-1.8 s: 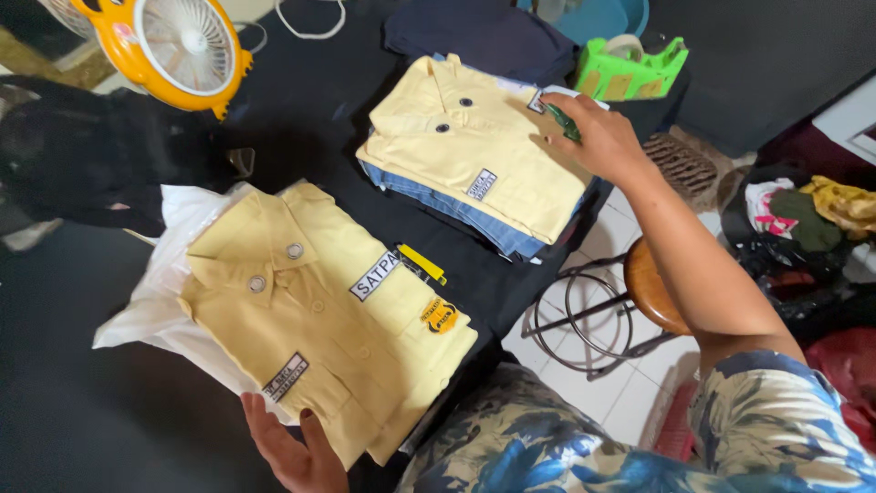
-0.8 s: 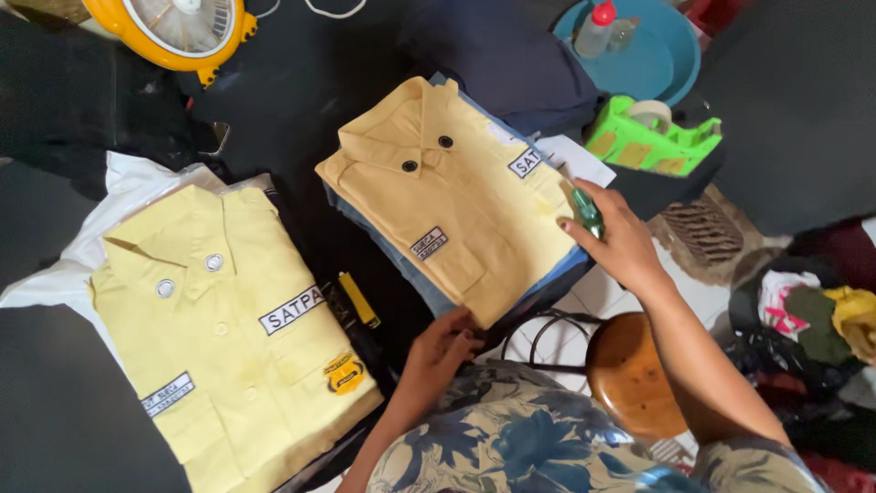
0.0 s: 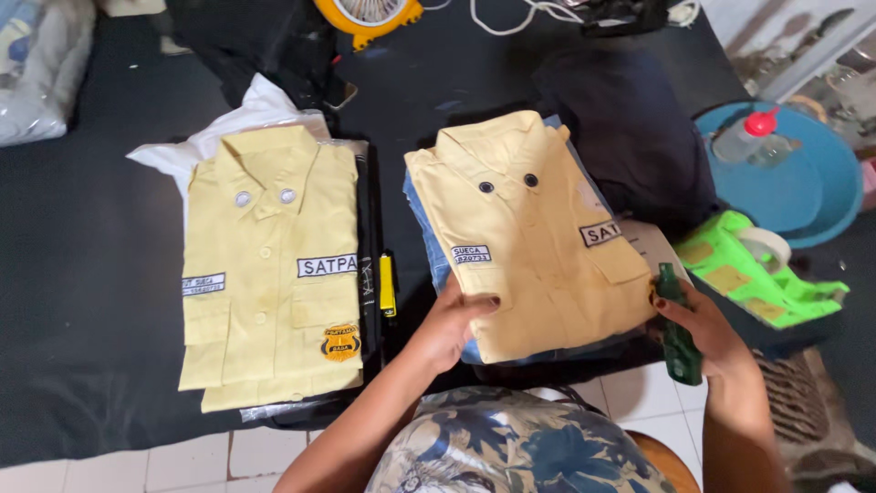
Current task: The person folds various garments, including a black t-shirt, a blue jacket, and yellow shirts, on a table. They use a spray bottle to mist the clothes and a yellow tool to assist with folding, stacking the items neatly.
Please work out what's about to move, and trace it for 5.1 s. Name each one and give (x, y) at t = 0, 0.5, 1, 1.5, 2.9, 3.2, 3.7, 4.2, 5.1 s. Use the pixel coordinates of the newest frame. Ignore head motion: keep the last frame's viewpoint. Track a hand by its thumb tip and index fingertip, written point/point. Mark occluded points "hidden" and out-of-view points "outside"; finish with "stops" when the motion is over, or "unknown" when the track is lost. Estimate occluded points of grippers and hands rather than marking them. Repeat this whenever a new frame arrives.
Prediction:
green spray bottle: (677, 329) (663, 266) (412, 222) (388, 280) (596, 257) (599, 255) (602, 208) (668, 349) (654, 331)
yellow shirt with black collar badges: (531, 240) (556, 314) (277, 227) (286, 259) (299, 270) stops
light blue jeans: (433, 253) (433, 253) (433, 253) (433, 253) (433, 253) (433, 253) (433, 253) (541, 245) (494, 222)
left hand: (493, 305)/(486, 266) (457, 352)/(467, 282) (158, 278)/(165, 219) (219, 333)/(215, 344) (333, 332)/(328, 286) (335, 331)/(329, 286) (338, 339)/(329, 294) (507, 372)/(522, 327) (481, 227)/(480, 188)
right hand: (664, 301)/(654, 283) (661, 302)/(628, 239) (392, 241)/(374, 176) (365, 288)/(363, 250) (579, 264)/(604, 233) (582, 261)/(608, 229) (589, 222)/(606, 184) (637, 328)/(667, 306) (636, 317)/(660, 259)

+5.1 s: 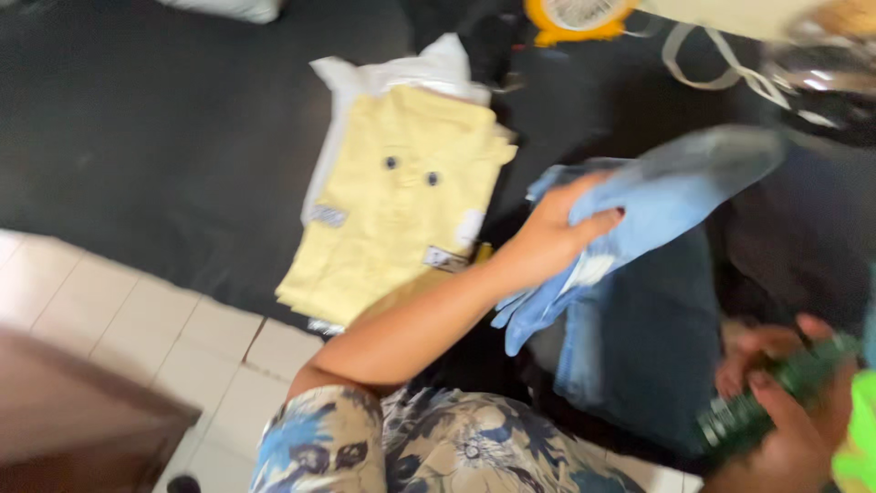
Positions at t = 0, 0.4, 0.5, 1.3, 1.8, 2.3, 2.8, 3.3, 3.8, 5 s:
green spray bottle: (773, 393) (707, 400) (612, 374) (160, 94) (266, 186) (347, 291) (503, 379) (676, 308) (700, 252) (720, 479)
light blue jeans: (637, 219) (415, 138) (275, 156) outside (94, 32) (219, 140) (241, 166) stops
darker blue jeans: (643, 322) (643, 322) (643, 322) (643, 322) (643, 322) (643, 322) (643, 322) (643, 322) (643, 322) (662, 311)
left hand: (622, 219)/(637, 180) (283, 98)/(305, 65) (128, 105)/(168, 56) outside (65, 114)/(87, 90) (233, 192)/(237, 160) (265, 183)/(259, 158) (410, 335)/(443, 316) (504, 345)/(524, 324) (602, 293)/(621, 294)
right hand: (758, 370)/(815, 322) (657, 367)/(719, 313) (586, 353)/(643, 289) (153, 109)/(139, 56) (254, 182)/(277, 124) (334, 284)/(375, 247) (475, 358)/(532, 348) (656, 318)/(682, 281) (682, 270)/(704, 226) (751, 437)/(800, 399)

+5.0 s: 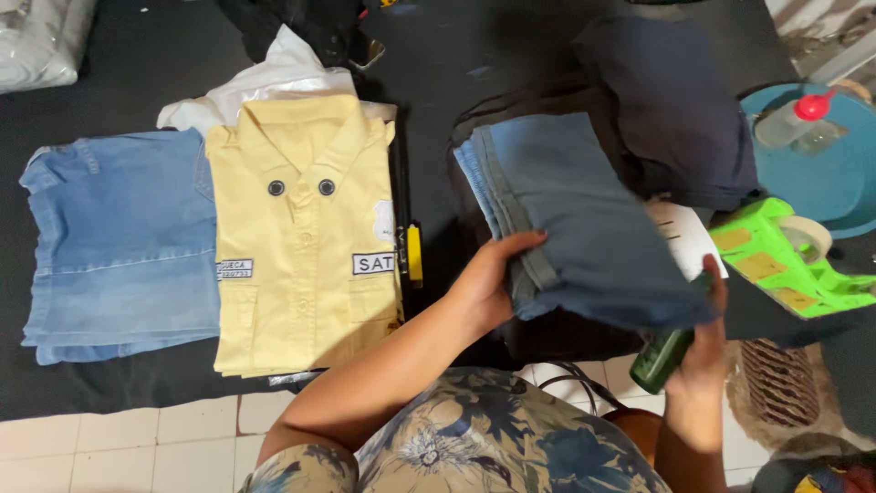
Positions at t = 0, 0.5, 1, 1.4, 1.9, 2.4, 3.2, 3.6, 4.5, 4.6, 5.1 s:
green spray bottle: (671, 342) (563, 277) (437, 200) (360, 285) (356, 304) (449, 329) (636, 351) (682, 321) (628, 198) (638, 221) (696, 332)
darker blue jeans: (582, 226) (483, 137) (120, 126) outside (52, 227) (270, 259) stops
black folded garment: (547, 329) (547, 329) (547, 329) (547, 329) (547, 329) (547, 329) (547, 329) (547, 329) (547, 329) (547, 329) (604, 229)
left hand: (537, 235)/(551, 229) (314, 139)/(335, 118) outside (26, 233)/(42, 206) (109, 284)/(117, 261) (67, 272)/(9, 243) (511, 346)/(530, 313) (534, 323)/(551, 289) (495, 312)/(484, 269) (502, 322)/(491, 273) (512, 279)/(535, 256)
right hand: (681, 301)/(703, 256) (481, 166)/(519, 135) (417, 203)/(431, 177) (348, 272)/(365, 241) (343, 297)/(363, 262) (427, 324)/(460, 296) (613, 345)/(649, 323) (653, 318)/(692, 292) (615, 201)/(621, 173) (623, 227)/(631, 194) (666, 317)/(694, 284)

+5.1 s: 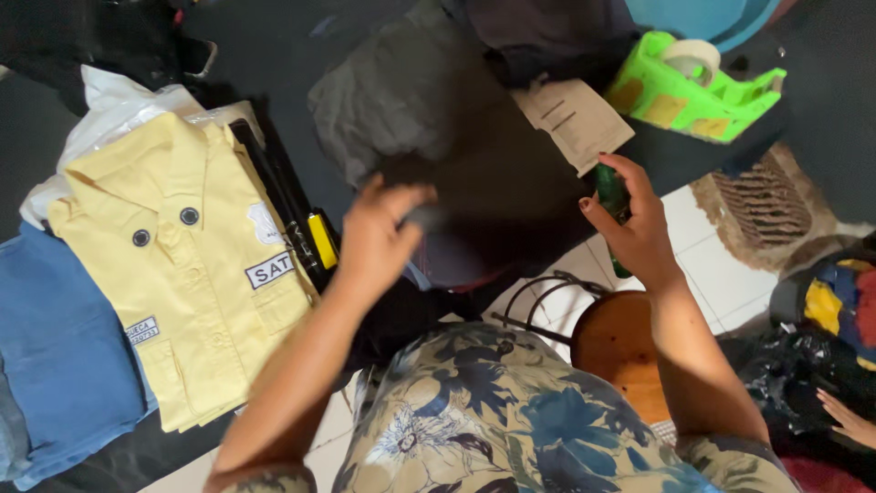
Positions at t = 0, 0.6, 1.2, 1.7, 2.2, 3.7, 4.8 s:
green spray bottle: (613, 205) (526, 166) (592, 240) (592, 142) (538, 151) hidden (653, 200)
black folded garment: (438, 144) (411, 73) (442, 140) (413, 62) (371, 63) (474, 165) (474, 165)
dark navy garment with red stripe: (458, 257) (458, 257) (458, 257) (451, 112) (437, 96) hidden hidden
navy blue folded garment: (547, 34) (547, 34) (547, 34) (547, 34) (547, 34) (547, 34) outside
left hand: (414, 222)/(427, 191) (367, 47)/(364, 45) (444, 260)/(446, 213) (427, 129)/(434, 96) (409, 101)/(418, 71) (410, 271)/(400, 246) (515, 89)/(540, 35)
right hand: (581, 201)/(597, 157) (509, 169)/(517, 137) (573, 220)/(585, 197) (559, 122)/(590, 62) (517, 140)/(534, 96) (484, 140)/(471, 110) (631, 189)/(647, 144)

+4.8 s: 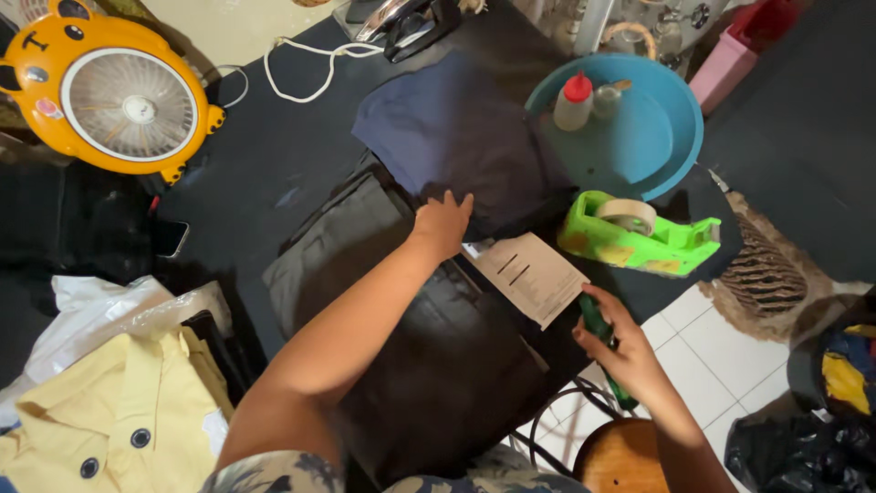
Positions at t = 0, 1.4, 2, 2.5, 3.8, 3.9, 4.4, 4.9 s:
green spray bottle: (604, 345) (507, 172) (444, 146) (361, 83) (462, 311) (445, 366) (444, 386) (475, 303)
navy blue folded garment: (458, 144) (381, 158) (216, 367) (155, 271) (359, 379) (381, 340) (388, 335) (392, 337)
left hand: (456, 238)/(469, 188) (356, 129)/(337, 76) (222, 376)/(169, 331) (65, 223)/(14, 186) (306, 329)/(286, 313) (331, 309)/(306, 296) (302, 263)/(294, 256) (385, 288)/(362, 250)
right hand: (579, 335)/(584, 285) (488, 111)/(484, 130) (400, 114)/(369, 87) (313, 23)/(330, 41) (460, 345)/(436, 287) (444, 391)/(414, 336) (435, 407)/(411, 354) (430, 308)/(417, 276)

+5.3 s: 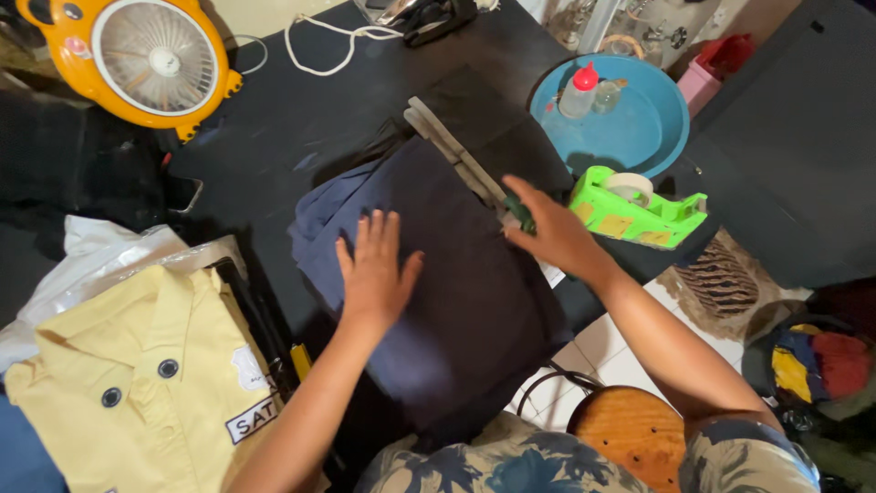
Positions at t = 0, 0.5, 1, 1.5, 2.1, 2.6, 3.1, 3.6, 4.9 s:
green spray bottle: (519, 214) (542, 144) (554, 153) (528, 96) (581, 86) (592, 245) (467, 200) (595, 300) (494, 243)
black shorts with grey waistband: (486, 137) (486, 137) (480, 141) (478, 120) (473, 118) (455, 243) (388, 248) (423, 268) (419, 273)
left hand: (419, 260)/(391, 217) (474, 288)/(448, 245) (477, 288)/(450, 246) (472, 288)/(445, 248) (354, 241)/(400, 219) (361, 221)/(346, 189) (277, 238)/(332, 200) (373, 263)/(333, 241) (430, 392)/(387, 348)
right hand: (508, 233)/(508, 183) (527, 168)/(546, 139) (529, 148)/(541, 132) (505, 67)/(514, 69) (575, 30)/(561, 35) (565, 208)/(554, 191) (442, 125)/(426, 135) (558, 274)/(543, 240) (488, 260)/(474, 221)

